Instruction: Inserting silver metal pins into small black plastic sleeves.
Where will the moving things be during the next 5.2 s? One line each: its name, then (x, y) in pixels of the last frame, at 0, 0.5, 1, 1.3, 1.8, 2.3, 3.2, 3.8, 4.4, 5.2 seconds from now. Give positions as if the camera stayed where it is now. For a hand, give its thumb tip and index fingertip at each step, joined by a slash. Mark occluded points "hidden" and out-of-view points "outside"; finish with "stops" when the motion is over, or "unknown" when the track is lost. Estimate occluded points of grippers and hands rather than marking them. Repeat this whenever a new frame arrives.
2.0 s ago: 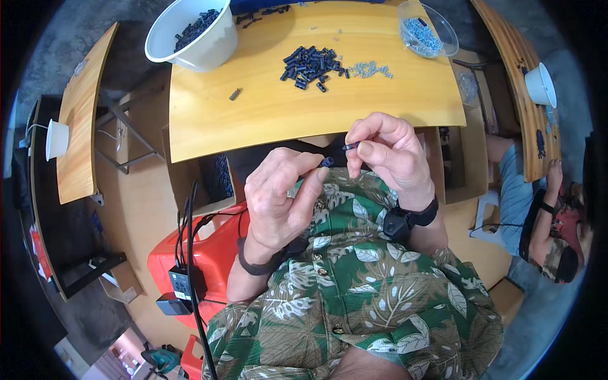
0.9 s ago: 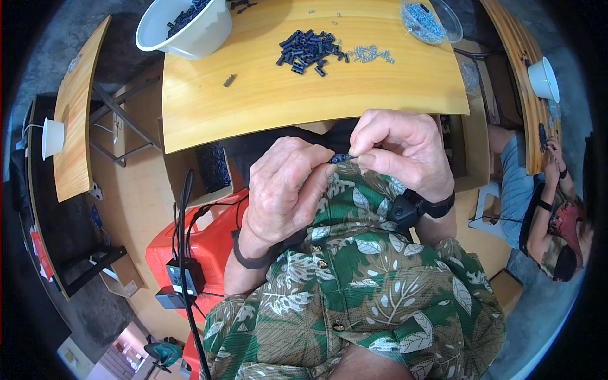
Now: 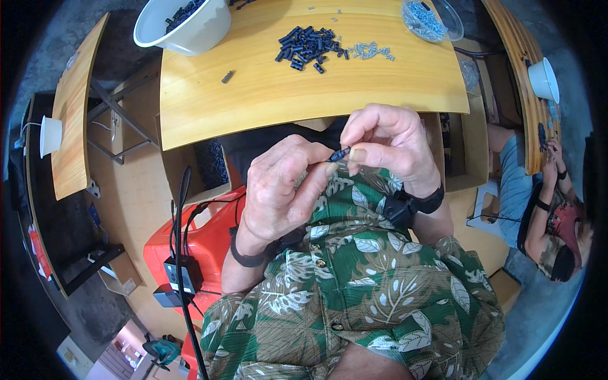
black plastic sleeve: (335, 157) (333, 152) (335, 149) (333, 149) (337, 151) (342, 156) (269, 113) (235, 95) (231, 92) (226, 88)
black plastic sleeve: (319, 67) (319, 67) (319, 67) (319, 67) (319, 67) (319, 67) (319, 67) (319, 67) (319, 67) (351, 124)
left hand: (329, 168)/(327, 158) (329, 164)/(326, 148) (329, 157)/(327, 143) (327, 157)/(329, 144) (329, 160)/(332, 141) (335, 165)/(334, 147) (334, 168)/(334, 147) (237, 101)/(233, 97) (235, 81)/(233, 72) (273, 119)/(268, 99)
right hand: (351, 156)/(348, 150) (352, 153)/(348, 146) (350, 150)/(348, 144) (348, 150)/(346, 146) (352, 151)/(352, 146) (356, 149)/(342, 146) (335, 159)/(316, 149) (330, 103)/(327, 109) (331, 75)/(333, 73) (361, 122)/(353, 115)

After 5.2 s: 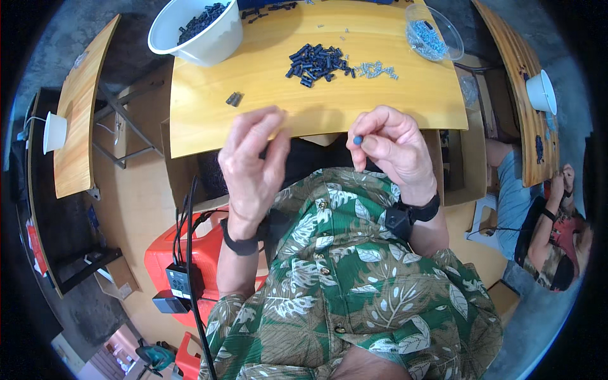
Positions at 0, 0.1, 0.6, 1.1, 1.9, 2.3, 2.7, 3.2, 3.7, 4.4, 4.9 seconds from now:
black plastic sleeve: (358, 141) (351, 151) (336, 167) (334, 162) (324, 155) stops
pile of silver metal pins: (376, 70) (376, 70) (376, 70) (376, 70) hidden hidden (388, 83) hidden hidden (389, 82) (389, 82)
left hand: (283, 133)/(279, 114) (311, 157)/(306, 135) (333, 176)/(332, 163) (333, 176)/(332, 162) (317, 163)/(320, 156) stops
right hand: (367, 139)/(360, 131) (363, 149)/(358, 141) (350, 172)/(349, 158) (341, 167)/(341, 157) (356, 92)/(360, 61) (368, 108)/(370, 76) (383, 100)/(383, 79) (369, 77)/(372, 76) (369, 75)/(370, 71) (378, 78)/(381, 76) (365, 81)/(367, 80)

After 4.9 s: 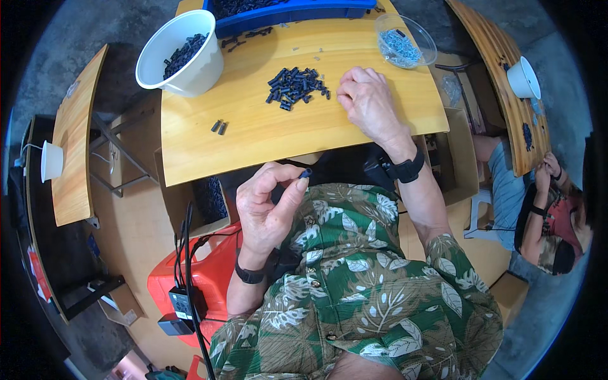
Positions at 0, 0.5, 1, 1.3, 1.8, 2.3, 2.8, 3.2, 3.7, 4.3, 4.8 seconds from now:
black plastic sleeve: (305, 174) (307, 177) (313, 184) (315, 186) (317, 186) (319, 185) (319, 181) (328, 188) (321, 182) (310, 169) (308, 168)
silver metal pin: hidden (354, 112) (344, 167) (342, 174) (337, 179) (328, 181) (322, 181) (329, 188) (324, 182) (317, 173) (311, 167)
left hand: (301, 183)/(301, 173) (303, 185)/(303, 176) (307, 192)/(307, 182) (310, 195)/(309, 183) (312, 194)/(311, 182) (313, 193)/(311, 182) (306, 188)/(309, 180) (313, 193)/(318, 184) (310, 189)/(312, 179) (306, 176)/(305, 165) (302, 177)/(300, 166)
right hand: (342, 97)/(344, 96) (356, 113)/(355, 107) (348, 167)/(338, 157) (345, 176)/(337, 169) (345, 179)/(339, 163) (338, 181)/(337, 150) (333, 179)/(332, 149) (338, 185)/(331, 150) (325, 177)/(321, 170) (316, 170)/(319, 167) (335, 101)/(335, 96)

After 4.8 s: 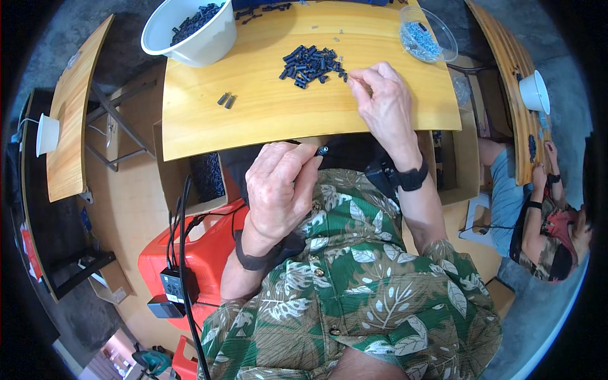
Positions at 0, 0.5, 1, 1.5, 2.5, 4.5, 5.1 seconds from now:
black plastic sleeve: (322, 150) (321, 153) (330, 164) (335, 169) (334, 170) (340, 170) (339, 171)
silver metal pin: (325, 149) (324, 151) (333, 161) (338, 168) hidden hidden hidden
thin black plastic plunger: (346, 78) (348, 114) (349, 152) (352, 161) (343, 167) stops
left hand: (313, 159)/(314, 147) (312, 160)/(312, 150) (322, 170)/(321, 161) (327, 176)/(325, 166) (321, 178)/(323, 169) (329, 178)/(333, 166) (330, 177)/(335, 159)
right hand: (352, 84)/(353, 80) (350, 80)/(352, 75) (356, 147)/(346, 140) (361, 163)/(356, 156) (350, 169)/(351, 164) (354, 163)/(351, 167) (352, 167)/(343, 163)

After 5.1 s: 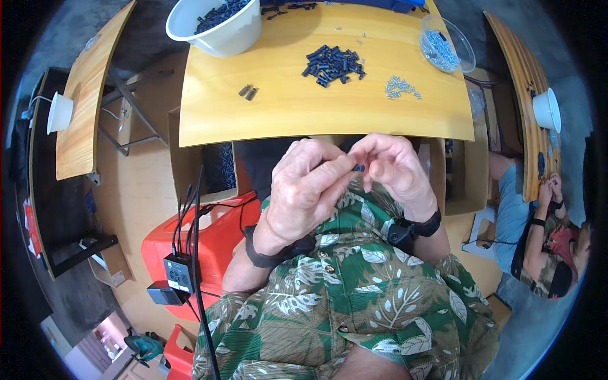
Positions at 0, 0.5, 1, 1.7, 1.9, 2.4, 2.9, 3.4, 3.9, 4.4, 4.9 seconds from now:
black plastic sleeve: (356, 168) hidden hidden (242, 100) (248, 97) stops
black plastic sleeve: hidden hidden hidden hidden hidden (307, 69) (350, 144) (345, 157) (342, 162) stops
left hand: (345, 175)/(352, 157) (348, 184)/(354, 167) (339, 172)/(345, 158) (243, 103)/(237, 100) (247, 103)/(239, 101) (252, 110)/(244, 104) (328, 155)/(332, 139) (338, 167)/(342, 152) (341, 173)/(340, 158) (333, 168)/(333, 157) (334, 169)/(332, 157)
right hand: (368, 166)/(358, 162) (362, 184)/(325, 162) (355, 165)/(326, 158) (336, 89)/(340, 91) (318, 76)/(320, 75) (313, 71)/(312, 68) (360, 143)/(352, 135) (356, 156)/(354, 155) (351, 164)/(351, 158) (389, 114)/(390, 112) (389, 100)/(391, 100)

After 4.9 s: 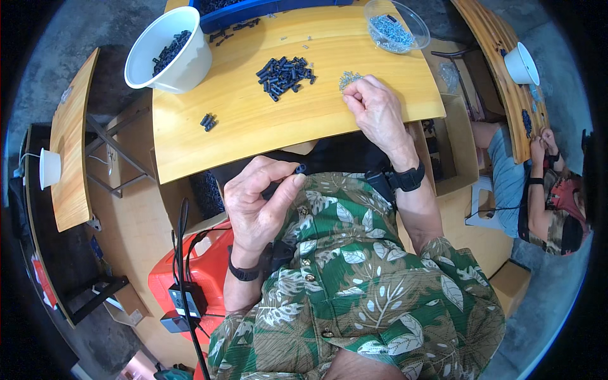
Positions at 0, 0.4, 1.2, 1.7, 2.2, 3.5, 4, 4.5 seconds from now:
black plastic sleeve: (300, 169) (299, 169) (312, 179) (315, 181) (316, 179) (312, 180) (292, 156) (286, 152)
silver metal pin: hidden hidden (337, 164) (323, 177) (323, 176) hidden (296, 153) (289, 150)
thin black plastic plunger: hidden hidden (306, 83) (306, 83) (306, 83) (306, 83) (306, 83) (302, 69)
left hand: (298, 179)/(294, 168) (299, 181)/(293, 170) (310, 190)/(303, 177) (314, 190)/(304, 178) (315, 189)/(306, 176) (305, 186)/(305, 174) (291, 163)/(284, 156) (283, 160)/(277, 151)
right hand: (348, 97)/(350, 96) (349, 115)/(349, 104) (345, 156)/(336, 154) (329, 177)/(326, 171) (329, 176)/(328, 170) (317, 174)/(316, 171) (323, 84)/(322, 77) (318, 80)/(322, 74)

